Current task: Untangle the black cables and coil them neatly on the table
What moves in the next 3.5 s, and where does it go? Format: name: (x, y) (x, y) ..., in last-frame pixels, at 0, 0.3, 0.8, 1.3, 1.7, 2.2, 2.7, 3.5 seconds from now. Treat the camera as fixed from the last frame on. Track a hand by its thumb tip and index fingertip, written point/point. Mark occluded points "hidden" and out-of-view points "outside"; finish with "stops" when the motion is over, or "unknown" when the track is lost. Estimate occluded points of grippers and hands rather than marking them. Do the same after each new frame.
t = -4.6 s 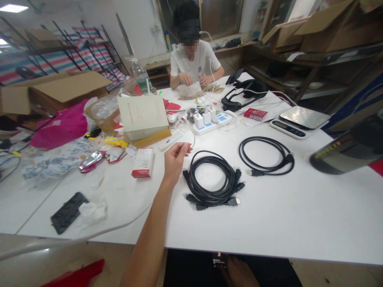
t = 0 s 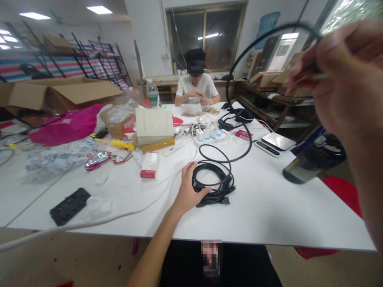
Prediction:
thin black cable: (223, 151) (209, 175) (218, 173) (223, 168) stops
thick coiled black cable: (213, 185) (213, 185) (219, 179) (224, 173) stops
left hand: (211, 187)/(199, 164) (207, 188)/(203, 170) (210, 168)/(206, 160) (210, 167)/(208, 153) (212, 164)/(209, 153) (210, 159)/(211, 155) (210, 159)/(211, 156) (211, 135)/(213, 130)
right hand: (306, 66)/(282, 82) (220, 172)/(222, 178) (220, 173)/(225, 182) (231, 159)/(232, 153) (226, 163)/(223, 157) (233, 156)/(230, 155) stops

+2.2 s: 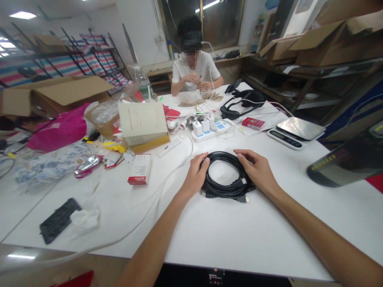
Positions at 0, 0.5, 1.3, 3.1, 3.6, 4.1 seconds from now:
left hand: (208, 160)/(211, 154) (208, 160)/(209, 155) (209, 129)/(212, 121) unknown

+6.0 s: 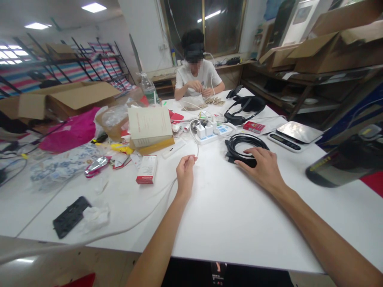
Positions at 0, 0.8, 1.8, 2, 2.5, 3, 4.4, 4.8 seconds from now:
thin black cable: (247, 147) (247, 147) (233, 138) (226, 135) (239, 123) (260, 102) (259, 125) (251, 131)
left hand: (193, 156)/(195, 157) (195, 157)/(197, 160) (198, 155)/(202, 156) (202, 157)/(204, 158) (226, 184)/(223, 178) (229, 120)/(228, 124) (222, 119)/(227, 130) (241, 120)/(236, 122)

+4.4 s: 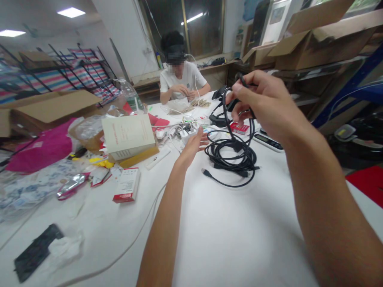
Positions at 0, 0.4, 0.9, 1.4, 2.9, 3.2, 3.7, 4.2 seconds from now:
thin black cable: (236, 132) (230, 137) (222, 141) (219, 147) (219, 134) (223, 135) (248, 109) (261, 93)
left hand: (202, 125)/(210, 135) (219, 127)/(216, 128) (199, 133)/(201, 130) (199, 135)/(202, 132) (218, 124)/(225, 123) (220, 115)/(222, 113) (223, 155)/(226, 148) (219, 160)/(230, 156)
right hand: (224, 85)/(237, 91) (217, 94)/(227, 100) (226, 111)/(230, 117) (204, 133)/(209, 135) (212, 126)/(216, 123) (220, 126)/(228, 124) (235, 81)/(240, 93) (259, 65)/(258, 64)

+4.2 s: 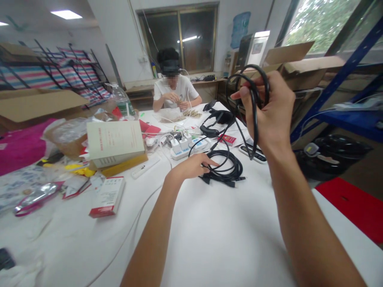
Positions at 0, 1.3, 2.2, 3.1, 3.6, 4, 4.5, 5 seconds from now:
thin black cable: (245, 112) (180, 197) (197, 167) (168, 200) (180, 198) (185, 196) (183, 200) (182, 198)
left hand: (209, 170)/(219, 166) (184, 195)/(196, 196) (188, 236)/(201, 230) unknown
right hand: (243, 89)/(242, 87) (173, 160)/(190, 159) (310, 36)/(281, 80) (171, 211)/(174, 210) (182, 220)/(192, 216) (181, 223)/(191, 219) (177, 236)/(186, 223) (179, 227)/(184, 221)

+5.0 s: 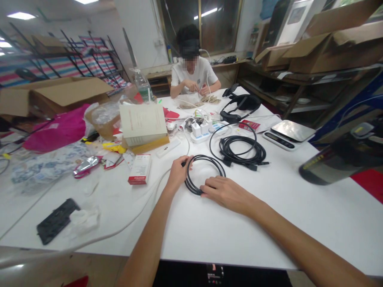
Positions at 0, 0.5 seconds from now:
right hand: (203, 197)/(206, 194) (219, 187)/(199, 185)

